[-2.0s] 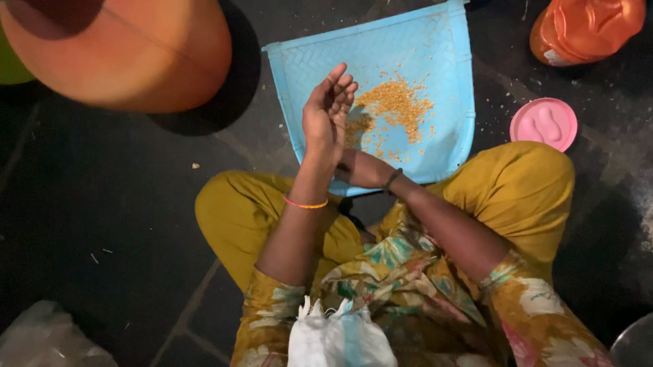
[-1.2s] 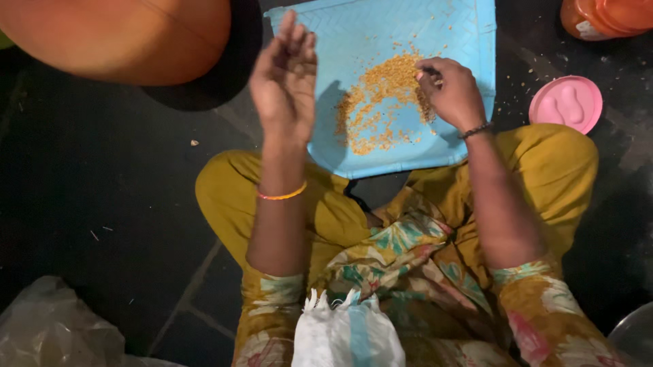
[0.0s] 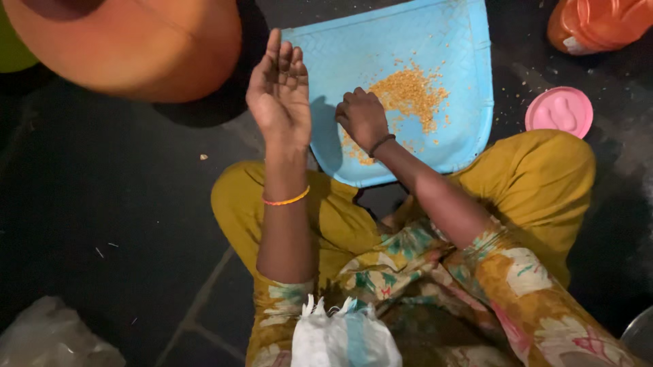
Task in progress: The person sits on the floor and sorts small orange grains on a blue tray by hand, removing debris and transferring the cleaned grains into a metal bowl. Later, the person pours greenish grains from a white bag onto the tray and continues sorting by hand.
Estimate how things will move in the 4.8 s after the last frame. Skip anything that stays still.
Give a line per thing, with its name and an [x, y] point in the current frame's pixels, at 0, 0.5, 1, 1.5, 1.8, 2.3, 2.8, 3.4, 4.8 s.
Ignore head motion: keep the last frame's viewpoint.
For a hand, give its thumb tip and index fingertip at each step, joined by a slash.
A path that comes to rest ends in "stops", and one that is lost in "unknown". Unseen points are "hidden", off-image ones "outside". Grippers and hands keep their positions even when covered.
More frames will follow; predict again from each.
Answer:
pile of orange grains: [404, 97] [404, 96] [391, 101] [408, 66] [408, 66] [413, 90] [405, 106] [399, 109] [404, 118]
left hand: [264, 58]/[275, 33] [266, 58]/[279, 32] [330, 68]/[348, 54] [382, 87]/[399, 89] [376, 83]/[397, 80] [358, 72]/[377, 62] [350, 64]/[371, 51] [341, 64]/[363, 49] [323, 58]/[343, 39]
right hand: [340, 117]/[345, 120] [347, 121]/[346, 116] [416, 91]/[415, 92] [420, 87]/[408, 79] [423, 71]/[415, 63] [381, 134]/[380, 105] [446, 105]/[440, 103] [409, 141]/[402, 138] [373, 146]/[362, 142]

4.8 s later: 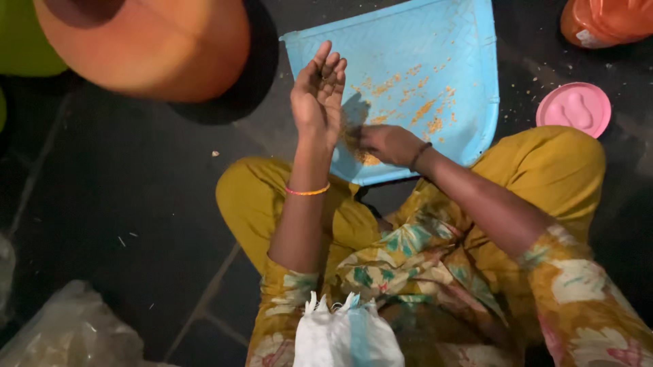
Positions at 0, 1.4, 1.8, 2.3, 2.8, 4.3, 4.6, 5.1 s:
pile of orange grains: [393, 122] [382, 134] stops
left hand: [307, 66]/[326, 46] [294, 66]/[309, 47] [188, 82]/[190, 55] [219, 80]/[222, 54] [223, 73]/[230, 46] [309, 63]/[324, 53] [414, 104]/[418, 85] [393, 58]/[378, 23]
right hand: [365, 150]/[355, 145] [463, 76]/[460, 73] [453, 75]/[452, 72] [437, 90]/[435, 82] [359, 130]/[352, 118] [404, 95]/[403, 86] [419, 80]/[399, 76] outside

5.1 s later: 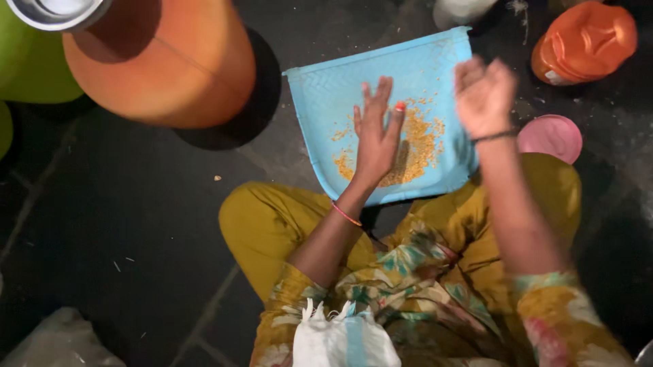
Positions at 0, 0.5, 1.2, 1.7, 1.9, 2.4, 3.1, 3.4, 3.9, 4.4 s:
blue winnowing tray: [384, 116] [384, 116] [366, 140] [359, 207] [358, 203] [390, 203] [383, 166] [368, 146] [399, 121] [401, 141]
pile of orange grains: [410, 148] [410, 148] [336, 180] [339, 233] [357, 222] [392, 202] [377, 151] [357, 69] [387, 93] [380, 125]
left hand: [403, 112]/[389, 83] [386, 106]/[364, 92] [286, 148]/[281, 150] [290, 201]/[281, 178] [287, 186]/[290, 180] [321, 206]/[320, 197] [309, 171]/[312, 171] [297, 161]/[303, 155] [319, 166]/[323, 160] [308, 169]/[315, 162]
right hand: [497, 61]/[483, 64] [542, 42]/[534, 51] [453, 120]/[465, 107] [441, 152]/[447, 149] [443, 150]/[447, 146] [486, 158]/[494, 150] [485, 127]/[500, 119] [474, 109]/[490, 104] [526, 96]/[538, 92] [533, 118]/[543, 107]

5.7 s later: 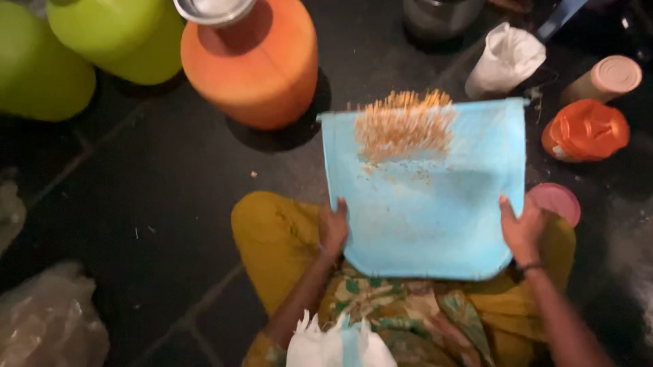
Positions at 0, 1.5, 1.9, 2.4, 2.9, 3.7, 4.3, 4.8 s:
blue winnowing tray: [426, 189] [505, 267] [499, 255] [501, 252] [500, 260] [437, 205] [331, 183] [255, 173]
large steel bowl: hidden hidden outside outside outside outside [504, 225] [419, 190]
pile of orange grains: [405, 127] [464, 255] [464, 243] [466, 241] [471, 246] [403, 206] [316, 195] [253, 192]
left hand: [342, 199]/[342, 202] [377, 242]/[365, 234] [378, 246]/[364, 249] [410, 238]/[409, 229] [407, 231]/[428, 239] [318, 240]/[339, 222] [235, 285]/[247, 243] [183, 288]/[196, 258]
right hand: [499, 200]/[509, 195] [593, 302]/[605, 302] [591, 293]/[596, 291] [587, 297]/[594, 294] [613, 317]/[587, 320] outside [424, 270]/[418, 250] [384, 232]/[380, 220]

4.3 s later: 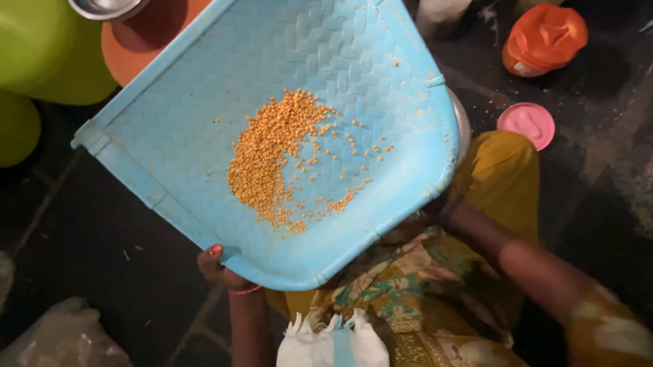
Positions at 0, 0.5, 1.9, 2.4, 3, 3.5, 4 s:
blue winnowing tray: [286, 133] [208, 141] [340, 139] [335, 133] [539, 44] [452, 65] [367, 98]
large steel bowl: [457, 127] [384, 121] [359, 49] [359, 49] [308, 133] [104, 209] [125, 261]
pile of orange grains: [273, 148] [213, 160] hidden hidden [310, 143] [133, 207] [149, 257]
left hand: [213, 249]/[218, 210] [165, 263]/[173, 235] [322, 130]/[322, 120] [329, 135]/[326, 128] [256, 163]/[253, 154] [105, 268]/[100, 255] [137, 296]/[136, 295]
right hand: [399, 196]/[389, 179] [362, 173]/[356, 161] [420, 123]/[409, 117] [410, 135]/[403, 130] [595, 136]/[619, 122] [492, 151]/[511, 133] [395, 131]/[369, 137]

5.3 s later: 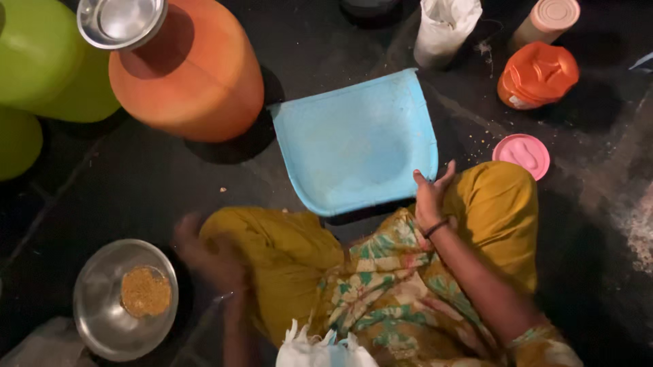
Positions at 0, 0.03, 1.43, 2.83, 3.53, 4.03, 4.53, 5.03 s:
white bag: [446, 29] [446, 29] [479, 66] [482, 126] stops
pink round lid: [521, 157] [521, 157] [521, 157] [521, 157] [521, 157] [521, 157] [548, 166] [597, 203]
small tan block: hidden hidden hidden hidden [502, 125] [551, 141] [547, 176] hidden
left hand: [224, 242]/[203, 225] [244, 231]/[227, 208] [353, 213]/[377, 198] [352, 211]/[378, 197] [351, 213]/[379, 198] [350, 212]/[380, 197] [349, 212]/[379, 197] [359, 214]/[378, 199]
right hand: [418, 172]/[451, 158] [418, 169]/[457, 155] [463, 98]/[461, 89] [478, 133]/[484, 131] [523, 123]/[508, 116] [541, 140]/[556, 130] [554, 171]/[561, 164] [563, 157]/[565, 149]

